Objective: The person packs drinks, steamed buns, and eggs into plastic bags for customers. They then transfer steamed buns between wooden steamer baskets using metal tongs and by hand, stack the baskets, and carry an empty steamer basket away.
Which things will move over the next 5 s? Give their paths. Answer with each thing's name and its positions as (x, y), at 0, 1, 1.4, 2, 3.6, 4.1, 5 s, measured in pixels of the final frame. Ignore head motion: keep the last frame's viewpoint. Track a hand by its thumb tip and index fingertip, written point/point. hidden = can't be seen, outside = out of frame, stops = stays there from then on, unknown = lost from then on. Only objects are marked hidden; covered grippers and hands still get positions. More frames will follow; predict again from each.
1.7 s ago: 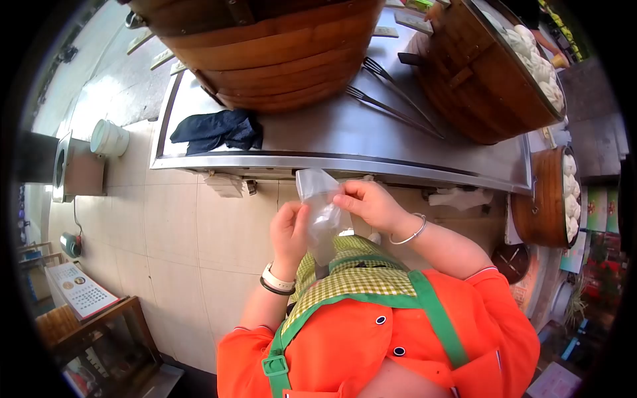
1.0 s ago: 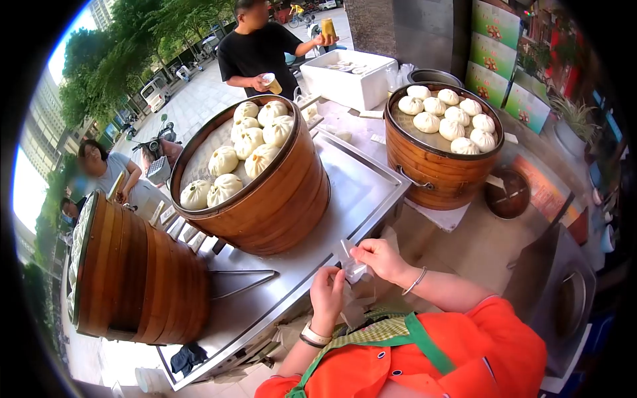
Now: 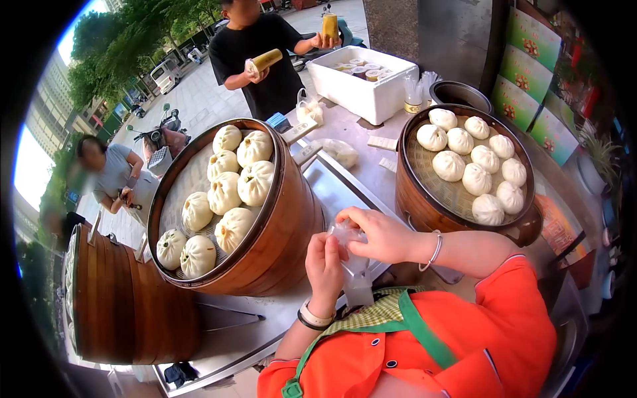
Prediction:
clear plastic bag: (346, 244) (356, 218) (353, 234) (345, 249) (344, 240) (345, 241) (349, 226)
clear plastic bag: (357, 287) (355, 278) hidden hidden (348, 263) (349, 258) (358, 268)
sealed drink cup: (264, 63) (264, 63) (264, 63) (313, 101) (344, 201) (345, 218) (354, 216)
left hand: (330, 237)/(334, 243) (365, 235)/(350, 225) (334, 243)/(335, 239) (338, 263)/(333, 256) (322, 236)/(330, 232) (331, 237)/(330, 241) (329, 233)/(334, 237)
right hand: (351, 240)/(346, 223) (365, 223)/(361, 221) (337, 125)/(333, 115) (319, 128)/(318, 111) (352, 115)/(349, 114) (420, 82)/(423, 77) (538, 140)/(538, 131)

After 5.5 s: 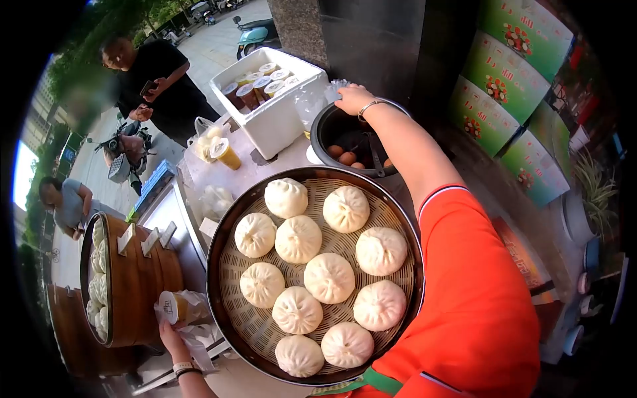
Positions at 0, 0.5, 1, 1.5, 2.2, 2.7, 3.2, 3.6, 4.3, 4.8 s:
clear plastic bag: (187, 309) (183, 312) (183, 312) (183, 312) (186, 309) (179, 322) (177, 317) (170, 321) (164, 329) (166, 318)
clear plastic bag: (197, 348) (199, 361) (214, 382) (218, 371) (194, 348) (184, 360) (175, 354) (165, 359) (156, 365) (149, 369)
wrapped drinking straw: hidden hidden (351, 80) (354, 75) (181, 235) (168, 284) (183, 274) (205, 307) stops
wrapped drinking straw: hidden hidden hidden (356, 73) (196, 209) (157, 253) (167, 257) (175, 259) hidden hidden
left hand: (164, 319)/(166, 314) (166, 345)/(161, 342) (182, 372)/(178, 368) (185, 357)/(182, 353) (161, 317)/(166, 313) (157, 337)/(161, 334) (157, 331)/(160, 330) (149, 338)/(150, 335) (139, 347)/(135, 332) (132, 353)/(129, 342)
right hand: (336, 103)/(339, 92) (339, 96)/(346, 92) (354, 67)/(351, 66) (360, 53)/(356, 53) (150, 195)/(150, 192) (146, 291)/(139, 289) (163, 281)/(161, 281) (148, 291)/(142, 289) (145, 336)/(137, 330) (138, 361)/(134, 354)

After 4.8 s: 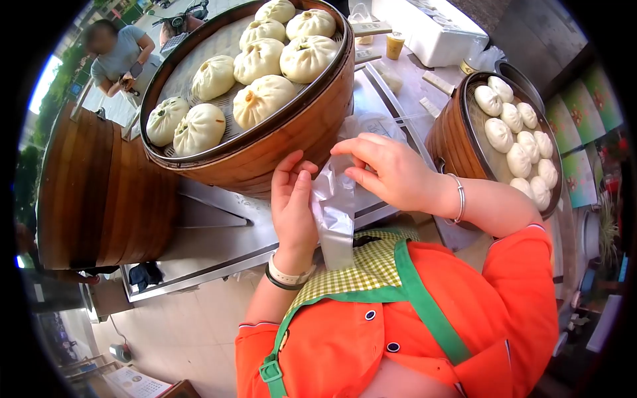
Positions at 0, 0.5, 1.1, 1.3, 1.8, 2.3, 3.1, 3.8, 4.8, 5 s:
clear plastic bag: (333, 211) (342, 191) (331, 207) (360, 222) (352, 231) (326, 198) (345, 195) (321, 191) (313, 207) (315, 208)
sealed drink cup: (395, 45) (395, 45) (395, 45) (395, 45) (395, 45) (394, 42) (395, 56) (423, 4) (321, 196) (319, 199)
left hand: (305, 173)/(299, 153) (345, 224)/(337, 204) (291, 207)/(299, 208) (337, 221)/(332, 208) (333, 231)/(335, 216) (302, 213)/(299, 209) (305, 209)/(308, 213) (295, 203)/(296, 196) (288, 198)/(300, 186) (290, 199)/(298, 190)
right hand: (352, 179)/(346, 164) (353, 173)/(362, 175) (377, 183)/(392, 186) (375, 195)/(380, 188) (385, 245)/(374, 229) (402, 27)/(400, 23) (386, 38)/(396, 30) outside (374, 161)/(369, 147) (425, 110)/(423, 110)

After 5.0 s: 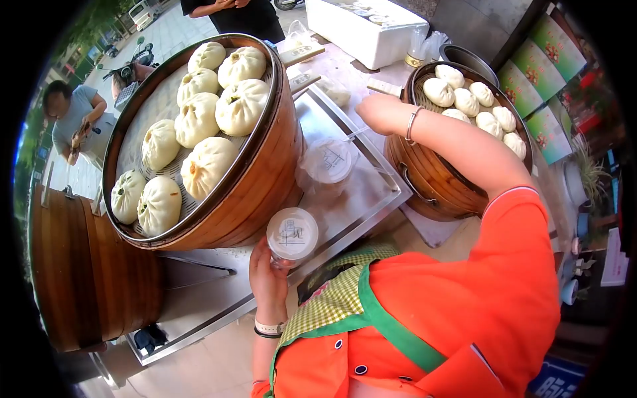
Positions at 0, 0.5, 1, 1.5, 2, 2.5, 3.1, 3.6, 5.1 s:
clear plastic bag: (326, 169) (326, 169) (326, 169) (326, 169) (326, 169) (326, 169) (330, 163) (328, 168) (359, 39)
clear plastic bag: (289, 251) (286, 245) (250, 275) (268, 244) (271, 266) (249, 254) (249, 254) (279, 245) (333, 38)
sealed drink cup: (329, 164) (329, 164) (329, 164) (329, 164) (329, 164) (329, 164) (329, 164) (330, 168) (359, 44)
sealed drink cup: (292, 236) (295, 233) (286, 231) (276, 229) (276, 251) (276, 244) (276, 244) (279, 245) (332, 41)
wrapped drinking straw: (352, 134) (366, 97) (324, 144) (282, 197) (247, 244) hidden hidden (237, 240) hidden
left hand: (262, 247)/(269, 236) (259, 251)/(264, 245) (249, 269)/(251, 263) (238, 278)/(239, 269) (235, 274)/(234, 258) (317, 245)/(308, 224) (297, 233)/(292, 213) (283, 242)/(248, 228) (311, 221)/(300, 203)
right hand: (376, 122)/(374, 123) (403, 93)/(398, 89) (277, 292)/(277, 283) (258, 293)/(247, 288) (305, 212)/(301, 214) (365, 142)/(366, 138) (332, 157)/(341, 128) (326, 139)/(319, 128) (340, 13)/(343, 9)

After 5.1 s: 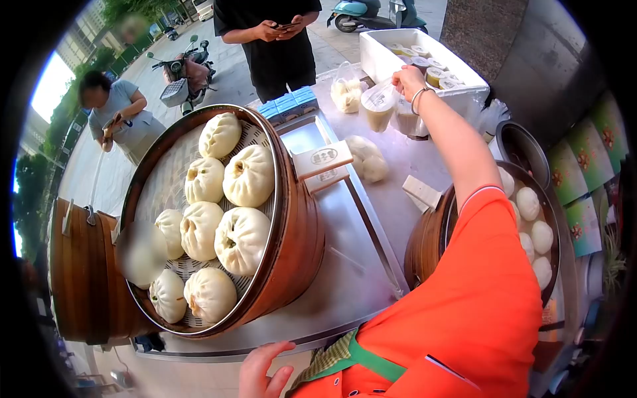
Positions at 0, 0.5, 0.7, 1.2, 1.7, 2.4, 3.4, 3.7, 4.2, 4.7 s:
clear plastic bag: (408, 114) (391, 122) (391, 123) hidden hidden hidden hidden hidden hidden hidden
clear plastic bag: (379, 104) (373, 115) (373, 116) hidden hidden hidden hidden hidden hidden hidden
sealed drink cup: (407, 118) (392, 126) (391, 127) hidden hidden hidden hidden hidden hidden hidden
clear plastic bag: hidden hidden hidden hidden (252, 334) (248, 343) (178, 365) hidden hidden hidden
clear plastic bag: hidden hidden hidden hidden hidden hidden (241, 346) (242, 345) (206, 387) outside
left hand: (289, 365)/(285, 346) (280, 347)/(277, 330) (283, 345)/(280, 330) (273, 373)/(278, 372) (259, 341)/(259, 337) (252, 347)/(251, 341) (223, 359)/(222, 357) (253, 336)/(256, 330) (219, 382)/(224, 383) (205, 389)/(209, 387)
right hand: (391, 75)/(396, 68) (386, 95)/(388, 90) (389, 95)/(390, 96) (429, 52)/(425, 52) (307, 367)/(303, 324) outside/(219, 381) outside/(242, 381) outside/(249, 390) (226, 390)/(234, 389) (225, 378)/(227, 376)

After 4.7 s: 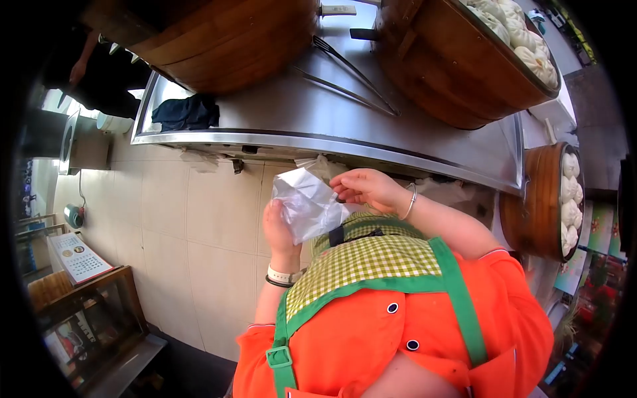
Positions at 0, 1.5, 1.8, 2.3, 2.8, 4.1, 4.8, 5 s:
clear plastic bag: (309, 204) (416, 186) (474, 202) (518, 217) (551, 198) (574, 145) (556, 93) (560, 92)
left hand: (272, 201)/(284, 198) (349, 162)/(360, 165) (425, 174)/(416, 187) (472, 173)/(473, 175) (502, 187)/(506, 183) (542, 144)/(539, 146) outside outside
right hand: (341, 185)/(333, 186) (395, 182)/(389, 184) (461, 196)/(450, 200) (486, 196)/(474, 207) (509, 185)/(498, 187) (544, 154)/(546, 157) (565, 81)/(557, 74) (562, 73)/(554, 67)

